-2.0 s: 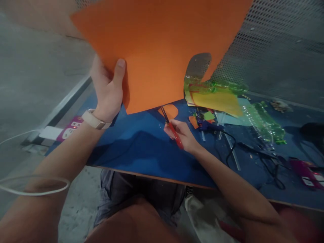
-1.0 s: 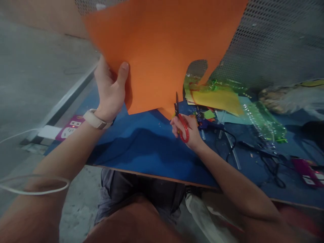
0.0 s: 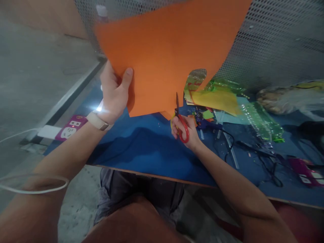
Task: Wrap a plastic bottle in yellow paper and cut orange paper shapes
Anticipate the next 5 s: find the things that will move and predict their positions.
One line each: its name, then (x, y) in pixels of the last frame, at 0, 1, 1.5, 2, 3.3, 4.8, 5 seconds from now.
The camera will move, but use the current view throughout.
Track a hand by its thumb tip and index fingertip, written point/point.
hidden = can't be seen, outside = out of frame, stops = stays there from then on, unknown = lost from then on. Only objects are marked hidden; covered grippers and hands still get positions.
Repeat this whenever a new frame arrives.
large orange paper sheet: (167, 57) (168, 62) (172, 65) (173, 69) (177, 76) (173, 87) (175, 85)
left hand: (131, 73)/(127, 58) (132, 76)/(131, 58) (136, 78)/(135, 60) (136, 78)/(136, 61) (139, 81)/(139, 66) (141, 81)/(143, 63) (143, 84)/(144, 67)
right hand: (172, 116)/(176, 127) (170, 116)/(174, 126) (172, 115)/(173, 126) (173, 115)/(172, 126) (173, 115)/(173, 125) (170, 123)/(177, 130) (171, 125)/(177, 131)

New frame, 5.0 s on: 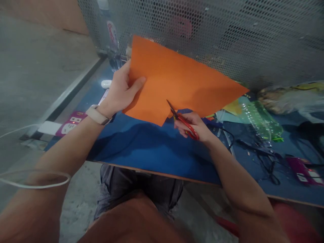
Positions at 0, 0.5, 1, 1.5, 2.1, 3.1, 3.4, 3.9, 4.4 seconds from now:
large orange paper sheet: (177, 82) (178, 72) (178, 73) (177, 74) (178, 65) (181, 85) (182, 87) (189, 79) (209, 86)
red and yellow scissors: (178, 117) (179, 114) (186, 134) (185, 119) (184, 116) (180, 116) (179, 117) (183, 111) (199, 105)
left hand: (145, 80)/(146, 63) (136, 74)/(139, 66) unknown
right hand: (172, 122)/(178, 129) (173, 119)/(178, 124) (179, 142)/(192, 142) (176, 127)/(185, 131) (174, 121)/(184, 129) (173, 121)/(178, 128) (173, 121)/(178, 128) (178, 115)/(179, 125) (193, 105)/(187, 120)

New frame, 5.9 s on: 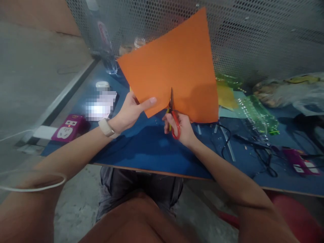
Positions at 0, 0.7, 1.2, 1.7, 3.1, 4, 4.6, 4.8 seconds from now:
large orange paper sheet: (177, 73) (178, 72) (178, 75) (177, 75) (184, 86) (187, 82) (179, 85) (170, 85)
red and yellow scissors: (172, 111) (171, 113) (170, 113) (170, 113) (169, 115) (176, 109) (169, 114) (167, 116)
left hand: (158, 97)/(155, 91) (160, 100)/(158, 111) (158, 98)/(155, 108) (159, 97)/(155, 105) (157, 98)/(151, 104) (164, 108)/(159, 108) (162, 105)/(153, 117) (162, 101)/(152, 115)
right hand: (165, 112)/(164, 122) (165, 113)/(163, 123) (164, 114)/(166, 124) (164, 114)/(168, 124) (162, 119)/(170, 127) (172, 110)/(169, 122) (164, 117)/(166, 125) (161, 119)/(164, 126)

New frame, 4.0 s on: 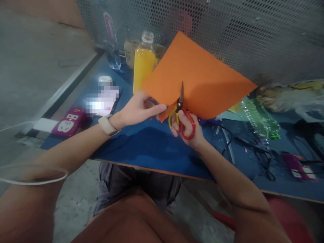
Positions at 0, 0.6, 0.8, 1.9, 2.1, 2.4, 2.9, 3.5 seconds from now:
large orange paper sheet: (195, 81) (186, 84) (177, 83) (178, 88) (174, 87) (171, 86) (170, 88) (170, 93)
red and yellow scissors: (181, 108) (173, 113) (171, 115) stops
left hand: (170, 106)/(164, 107) (167, 103)/(157, 115) (168, 100)/(156, 113) (166, 94)/(159, 105) (168, 97)/(160, 108) (166, 95)/(160, 108) (166, 96)/(161, 105) (166, 96)/(160, 104)
right hand: (177, 109)/(173, 121) (169, 116)/(169, 124) (165, 117)/(167, 125) (164, 119)/(169, 127) (166, 116)/(168, 127) (164, 118)/(169, 128) stops

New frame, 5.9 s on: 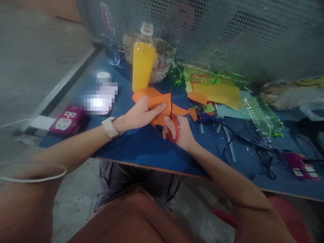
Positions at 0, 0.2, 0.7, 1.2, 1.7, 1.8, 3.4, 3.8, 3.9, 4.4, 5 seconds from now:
large orange paper sheet: (165, 116) (165, 116) (165, 116) (165, 118) (164, 117) (166, 114) (213, 64) (216, 67) stops
red and yellow scissors: (172, 116) (173, 113) (189, 104) (185, 103) (176, 109) (174, 106) (230, 73) (264, 97) (261, 97) (250, 100) (224, 86)
orange paper cutout with pointed corner: (162, 106) (160, 105) (162, 104) (155, 96) (161, 100) (158, 99) (165, 114) stops
left hand: (169, 103)/(159, 109) (166, 96)/(159, 108) (163, 91)/(159, 112) (153, 86)/(148, 105) (160, 99)/(149, 111) (160, 100)/(150, 111) (163, 111)/(158, 118) (165, 112)/(161, 118) (165, 112)/(161, 117) (163, 112)/(159, 118) (164, 113)/(158, 120)
right hand: (162, 115)/(168, 126) (165, 114)/(169, 124) (166, 114)/(174, 114) (165, 115)/(180, 103) (171, 110)/(175, 104) (171, 111)/(175, 108) (217, 77)/(226, 76) (246, 94)/(265, 94) unknown

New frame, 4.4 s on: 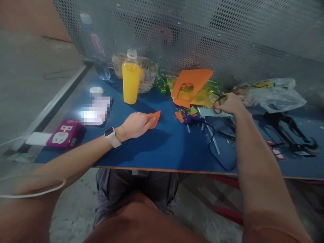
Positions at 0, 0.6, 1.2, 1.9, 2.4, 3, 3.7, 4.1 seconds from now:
red and yellow scissors: (223, 101) (201, 92) (190, 98) (193, 94) (174, 109) (183, 106) (172, 118) (173, 108)
rounded orange paper cutout: (182, 103) (182, 103) (179, 104) (159, 101) (149, 111) (155, 112) (157, 119) (155, 117)
orange paper cutout with pointed corner: (154, 119) (155, 120) (155, 119) (149, 107) (149, 109) (153, 113) (155, 125) (153, 120)
left hand: (153, 118)/(150, 124) (154, 118)/(150, 125) (155, 118)/(149, 125) (149, 107)/(150, 116) (154, 117)/(156, 117) (151, 106)/(152, 119) (156, 123)/(153, 126) (155, 118)/(159, 112)
right hand: (213, 109)/(226, 101) (201, 99)/(206, 92) (181, 103)/(191, 104) (172, 101)/(182, 102) (155, 114)/(165, 116) (162, 110)/(171, 112) (156, 121)/(170, 121) (166, 106)/(164, 116)

